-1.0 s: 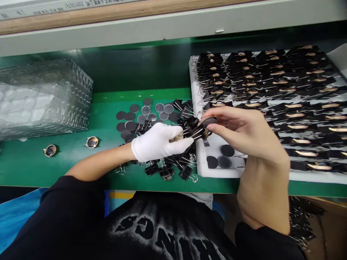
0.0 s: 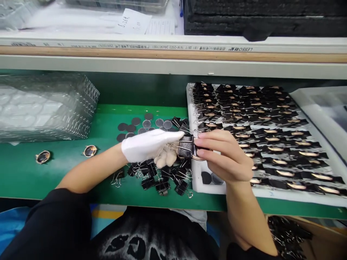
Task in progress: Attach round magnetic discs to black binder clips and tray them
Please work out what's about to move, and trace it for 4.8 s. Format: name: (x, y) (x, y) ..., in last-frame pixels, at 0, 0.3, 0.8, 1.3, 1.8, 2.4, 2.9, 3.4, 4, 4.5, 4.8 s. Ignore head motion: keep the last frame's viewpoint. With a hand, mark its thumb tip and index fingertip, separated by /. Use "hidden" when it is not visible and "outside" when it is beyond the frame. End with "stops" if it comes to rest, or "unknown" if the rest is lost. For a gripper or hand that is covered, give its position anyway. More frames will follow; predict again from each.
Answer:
rose-gold watch case with dark discs: (197, 149) (198, 148) (203, 152) (201, 152) (200, 151) (195, 139) (195, 138) (214, 124) (194, 135) (195, 138) (195, 139)
black binder clip: (186, 147) (186, 148) (186, 151) (186, 150) (185, 149) (183, 139) (184, 137) (207, 131) (198, 149) (193, 152) (192, 152)
left hand: (192, 132)/(178, 158) (191, 143)/(174, 162) (190, 142)/(176, 162) (191, 143)/(176, 161) (189, 141)/(177, 159) (182, 138)/(175, 147) (182, 136)/(178, 143) (176, 151)/(164, 149) (175, 129)/(161, 141) (178, 148)/(158, 143) (180, 150)/(156, 147)
right hand: (196, 152)/(194, 156) (196, 151)/(191, 156) (197, 154)/(194, 168) (196, 153)/(195, 164) (196, 150)/(193, 161) (189, 142)/(190, 135) (188, 143)/(191, 142) (218, 123)/(213, 121) (205, 137)/(195, 138) (196, 140)/(188, 140) (194, 142)/(188, 143)

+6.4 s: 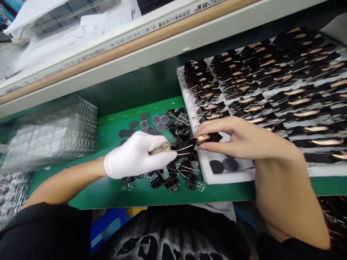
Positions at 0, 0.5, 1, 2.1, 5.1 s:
rose-gold watch case with dark discs: (203, 139) (195, 145) (198, 135) (221, 129) hidden
black binder clip: (215, 137) (208, 143) (212, 138) (244, 127) hidden
black binder clip: (187, 146) (186, 150) (186, 138) (210, 131) hidden
rose-gold watch case: (100, 163) (100, 163) (100, 163) (100, 163) (118, 157)
left hand: (172, 154)/(154, 160) (175, 159)/(161, 163) (182, 129)/(169, 146) (210, 140)/(197, 131) (125, 162)/(118, 153)
right hand: (200, 148)/(196, 148) (196, 151)/(197, 156) (196, 148)/(195, 144) (260, 155)/(274, 141) (181, 167)/(173, 163)

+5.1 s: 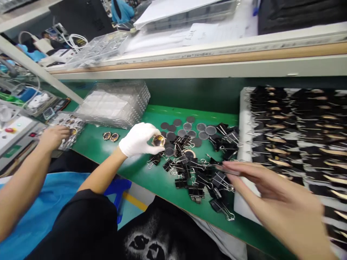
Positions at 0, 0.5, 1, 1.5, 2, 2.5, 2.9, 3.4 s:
rose-gold watch case: (158, 141) (218, 149) (246, 135) (244, 137) (245, 141) (231, 156) (230, 159) (261, 144)
dark round disc: (227, 170) (216, 149) (247, 144) (245, 145) (242, 147) (232, 162) (228, 164) (258, 151)
black binder clip: hidden hidden hidden hidden (220, 129) (228, 148) (225, 149) (211, 122)
left hand: (163, 147)/(159, 137) (221, 156)/(209, 141) (175, 129)/(171, 128) (199, 141)/(181, 136) (213, 120)/(195, 129) (218, 149)/(195, 148) (219, 160)/(194, 147) (203, 124)/(184, 126)
right hand: (230, 178)/(227, 169) (224, 155)/(226, 132) (249, 145)/(244, 141) (248, 145)/(242, 143) (242, 148)/(239, 145) (227, 165)/(229, 158) (227, 166)/(225, 160) (258, 148)/(252, 146)

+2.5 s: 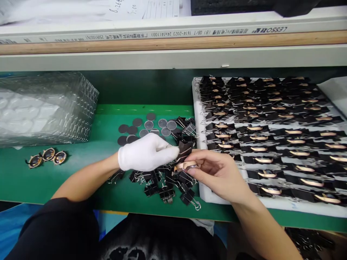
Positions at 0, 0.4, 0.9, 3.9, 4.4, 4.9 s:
rose-gold watch case: (186, 166) (186, 167) (208, 149) (131, 116) (135, 102) (149, 119)
dark round disc: (189, 167) (187, 168) (209, 149) hidden hidden (149, 118)
black binder clip: (185, 149) (183, 151) (167, 124) (126, 120) (130, 104) (158, 120)
left hand: (177, 153)/(154, 157) (180, 163)/(153, 157) (159, 126)/(139, 133) unknown
right hand: (186, 170)/(186, 165) (187, 170)/(184, 165) (208, 146)/(204, 143) (127, 116)/(125, 115) (127, 100)/(129, 98) (148, 113)/(148, 112)

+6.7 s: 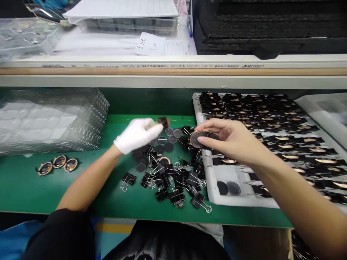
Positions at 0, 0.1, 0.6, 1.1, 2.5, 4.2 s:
rose-gold watch case: (198, 139) (190, 134) (156, 129) (148, 123) (144, 126) (221, 171)
dark round disc: (198, 139) (191, 133) (156, 129) (148, 123) (145, 127) hidden
black binder clip: (211, 136) (203, 131) (163, 130) (152, 124) (149, 125) (231, 182)
black binder clip: (163, 123) (145, 118) (138, 127) (138, 127) (137, 129) hidden
left hand: (160, 126)/(148, 135) (144, 117)/(137, 131) (132, 101)/(127, 114) (128, 109)/(123, 113) (126, 110)/(124, 113) unknown
right hand: (196, 139)/(194, 133) (188, 134)/(186, 130) (153, 129)/(153, 127) (147, 124)/(147, 122) (144, 123)/(143, 122) (216, 178)/(215, 174)

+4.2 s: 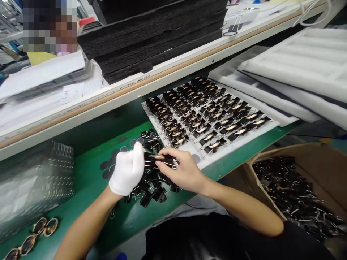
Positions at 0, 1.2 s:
rose-gold watch case: (159, 157) (186, 149)
black binder clip: (169, 160) (192, 145)
right hand: (157, 164)/(156, 161) (206, 155)/(203, 152)

